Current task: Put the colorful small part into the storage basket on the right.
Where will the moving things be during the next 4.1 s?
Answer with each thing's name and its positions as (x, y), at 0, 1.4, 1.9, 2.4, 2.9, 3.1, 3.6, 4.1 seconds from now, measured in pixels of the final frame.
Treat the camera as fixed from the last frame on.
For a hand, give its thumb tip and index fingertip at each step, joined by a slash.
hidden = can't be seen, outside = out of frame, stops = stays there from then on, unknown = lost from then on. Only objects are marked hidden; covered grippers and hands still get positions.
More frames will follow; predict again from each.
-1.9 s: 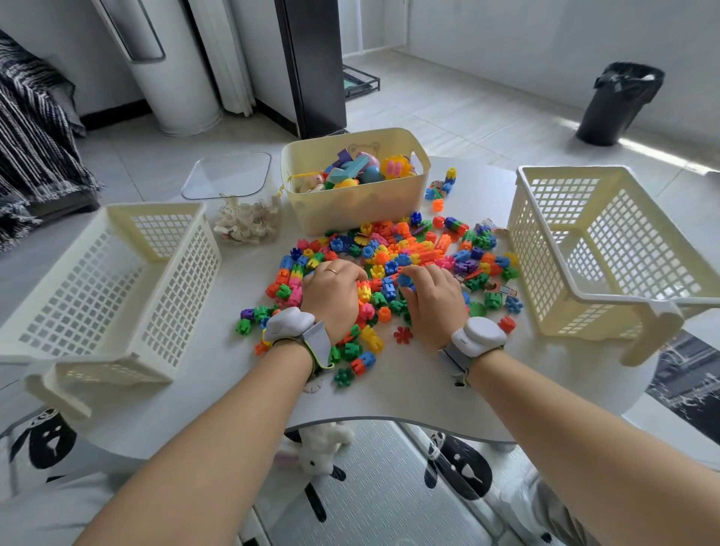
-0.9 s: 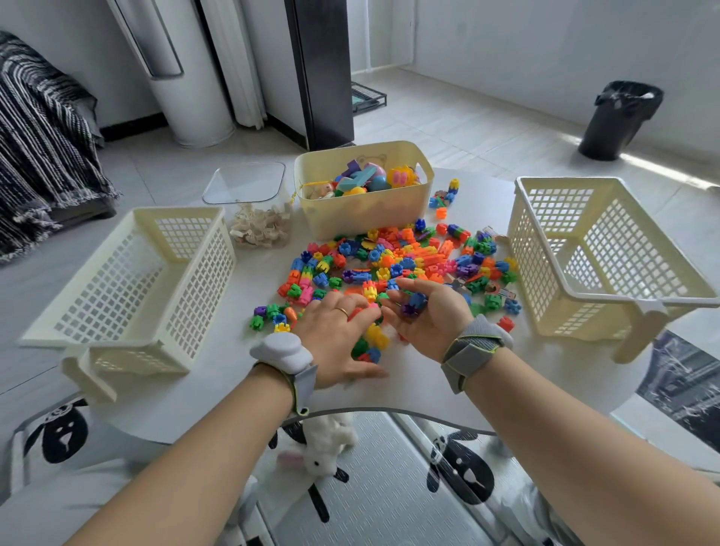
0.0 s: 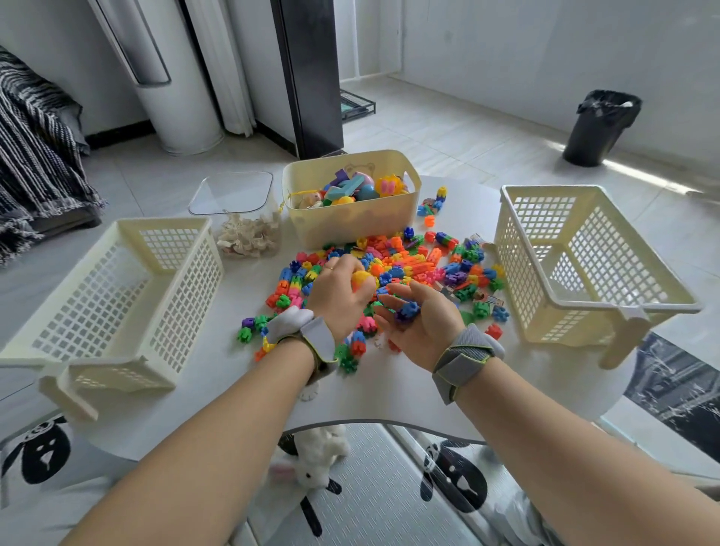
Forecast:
handful of colorful plastic blocks: (408, 310) (421, 283) (555, 220) (545, 275) stops
left hand: (376, 273)/(359, 277) (413, 257)/(418, 244) (546, 232)/(535, 199) (488, 254)/(499, 224) (394, 278)/(401, 255) (364, 302)/(365, 276) (380, 336)/(372, 291) (378, 324)/(371, 298)
right hand: (405, 284)/(385, 289) (403, 246)/(397, 252) (542, 218)/(543, 232) (552, 227)/(543, 245) (432, 293)/(427, 275) (409, 330)/(414, 282) (388, 325)/(400, 303) (392, 329)/(406, 310)

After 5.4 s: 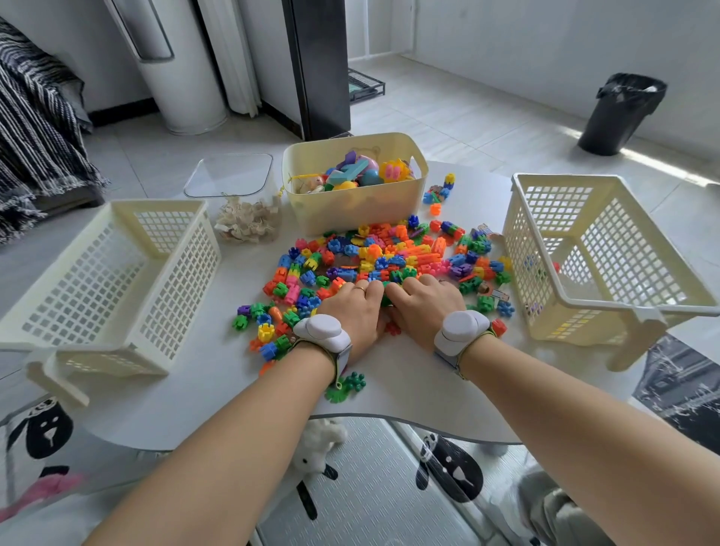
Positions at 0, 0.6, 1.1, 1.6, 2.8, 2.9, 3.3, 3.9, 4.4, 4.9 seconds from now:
handful of colorful plastic blocks: (371, 302) (363, 282) (443, 207) (573, 202) (570, 281) (570, 281) (570, 281) hidden hidden hidden
bunch of green and mixed plastic blocks: hidden hidden hidden hidden hidden hidden hidden (317, 355) (317, 351) (307, 335)
bunch of orange and red plastic blocks: hidden hidden hidden hidden hidden hidden hidden (349, 336) (349, 323) (340, 311)
left hand: (372, 307)/(372, 289) (365, 280)/(360, 274) (460, 211)/(451, 206) (587, 203)/(574, 192) (456, 256)/(474, 256) (428, 277)/(441, 273) (335, 327)/(352, 317) (311, 364)/(312, 330) (320, 365)/(311, 322) (309, 343)/(304, 322)
right hand: (397, 308)/(400, 300) (408, 250)/(413, 258) (478, 194)/(486, 195) (590, 223)/(597, 227) (479, 262)/(469, 270) (452, 285)/(442, 287) (368, 352)/(363, 336) (340, 345)/(350, 325) (345, 333)/(345, 312) (335, 309)/(339, 307)

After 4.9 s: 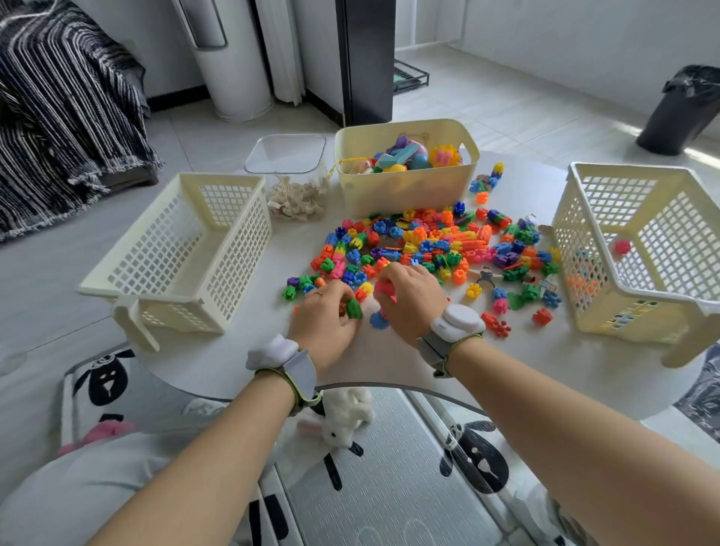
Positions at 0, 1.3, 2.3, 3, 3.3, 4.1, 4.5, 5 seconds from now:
bunch of green and mixed plastic blocks: (352, 307) (319, 301) (383, 249) (629, 214) (632, 235) (634, 272) stops
bunch of orange and red plastic blocks: (385, 288) (378, 271) (419, 251) (650, 232) (659, 250) (637, 282) stops
left hand: (354, 315)/(350, 296) (326, 303)/(321, 290) (403, 252)/(399, 241) (654, 222)/(650, 216) (643, 232)/(666, 208) (507, 279)/(523, 257) (502, 309)/(508, 282) (497, 304)/(495, 292)
right hand: (380, 285)/(383, 284) (378, 272)/(370, 265) (419, 245)/(410, 236) (652, 229)/(645, 220) (663, 248)/(644, 237) (535, 285)/(520, 266) (519, 314)/(520, 304) (525, 297)/(521, 287)

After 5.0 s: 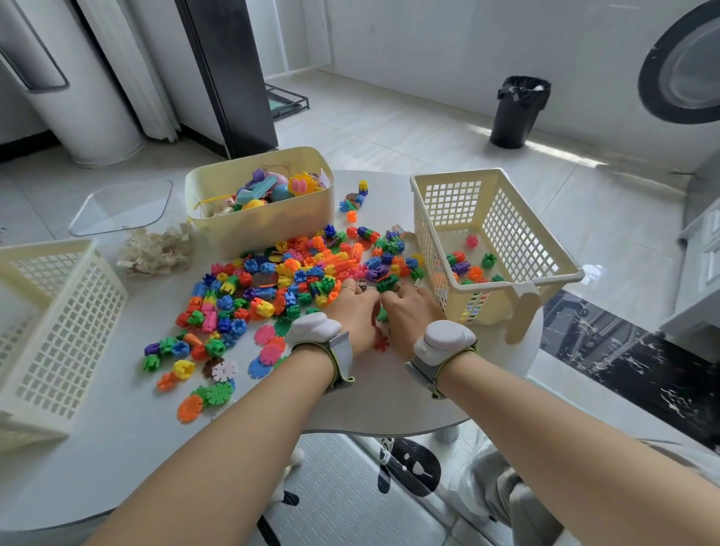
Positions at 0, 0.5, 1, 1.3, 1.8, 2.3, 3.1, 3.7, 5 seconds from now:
handful of colorful plastic blocks: (380, 312) (377, 260) (475, 230) (470, 269) (470, 269) (470, 269) (470, 269) (470, 269) hidden
small beige wooden piece: hidden hidden hidden hidden hidden hidden hidden (339, 278) (131, 190)
left hand: (374, 319)/(371, 308) (381, 259)/(378, 251) (466, 230)/(468, 218) (470, 227)/(462, 219) (349, 246)/(365, 243) (350, 289)/(359, 269) (343, 300)/(344, 288) (331, 284)/(342, 254) (117, 193)/(130, 184)
right hand: (395, 307)/(392, 298) (396, 269)/(386, 254) (485, 241)/(466, 226) (485, 242)/(470, 228) (409, 247)/(388, 236) (389, 307)/(390, 290) (382, 303)/(380, 271) (346, 279)/(359, 261) (155, 217)/(144, 198)

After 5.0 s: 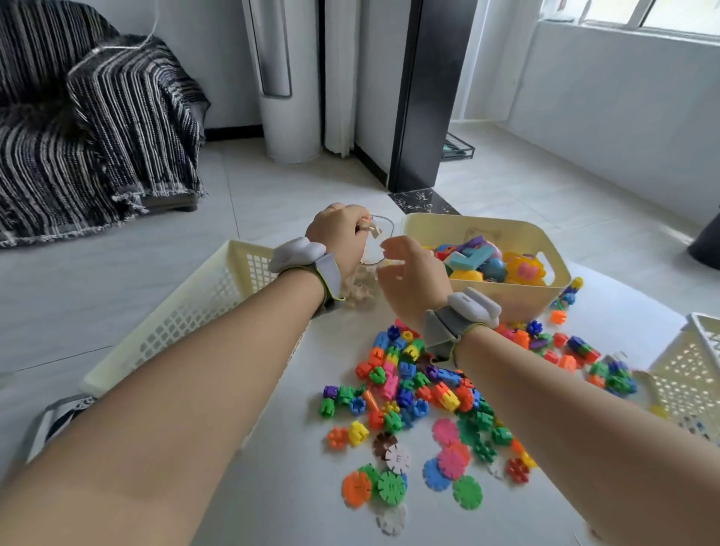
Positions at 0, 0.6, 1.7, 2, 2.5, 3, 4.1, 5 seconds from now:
handful of colorful plastic blocks: hidden hidden (426, 372) (433, 368) (437, 366) (607, 365) hidden outside
left hand: (360, 228)/(369, 221) (416, 284)/(427, 278) (416, 386)/(427, 365) (430, 371)/(439, 354) (418, 360)/(435, 369) (623, 363)/(620, 365) outside (501, 435)/(504, 389)
right hand: (388, 264)/(382, 240) (442, 317)/(429, 305) (452, 387)/(439, 360) (456, 380)/(450, 361) (487, 387)/(458, 355) (630, 372)/(632, 345) outside (522, 437)/(528, 397)

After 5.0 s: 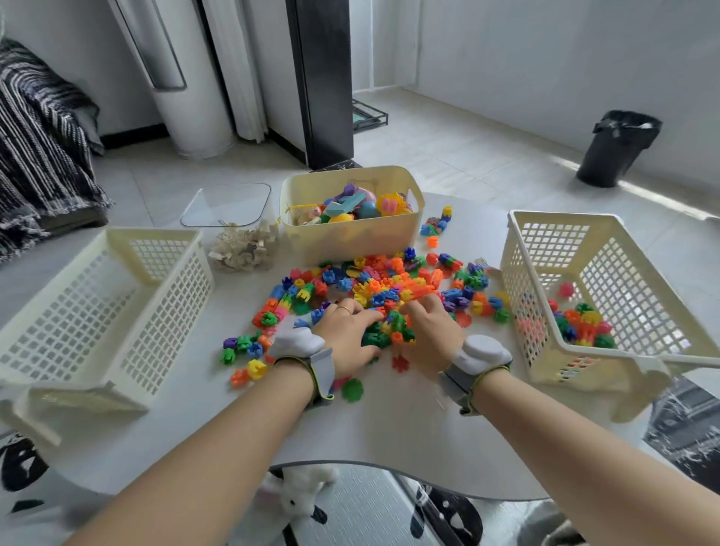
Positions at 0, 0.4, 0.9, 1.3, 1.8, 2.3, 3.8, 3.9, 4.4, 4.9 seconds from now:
handful of green, orange and yellow blocks: (388, 329) (394, 332) (392, 327) (396, 322) (410, 310) (553, 267) (583, 325) stops
left hand: (379, 341)/(382, 306) (387, 339)/(384, 319) (382, 336)/(382, 315) (387, 328)/(388, 305) (404, 313)/(405, 291) (555, 273)/(555, 246) (337, 328)/(359, 315) (323, 337)/(341, 322) (239, 363)/(261, 342) (264, 353)/(252, 320)
right hand: (396, 338)/(400, 308) (403, 337)/(404, 324) (394, 327)/(395, 324) (400, 326)/(397, 319) (410, 315)/(406, 308) (558, 274)/(551, 268) (388, 349)/(376, 334) (376, 352)/(365, 336) (270, 414)/(285, 367) (288, 361)/(288, 324)

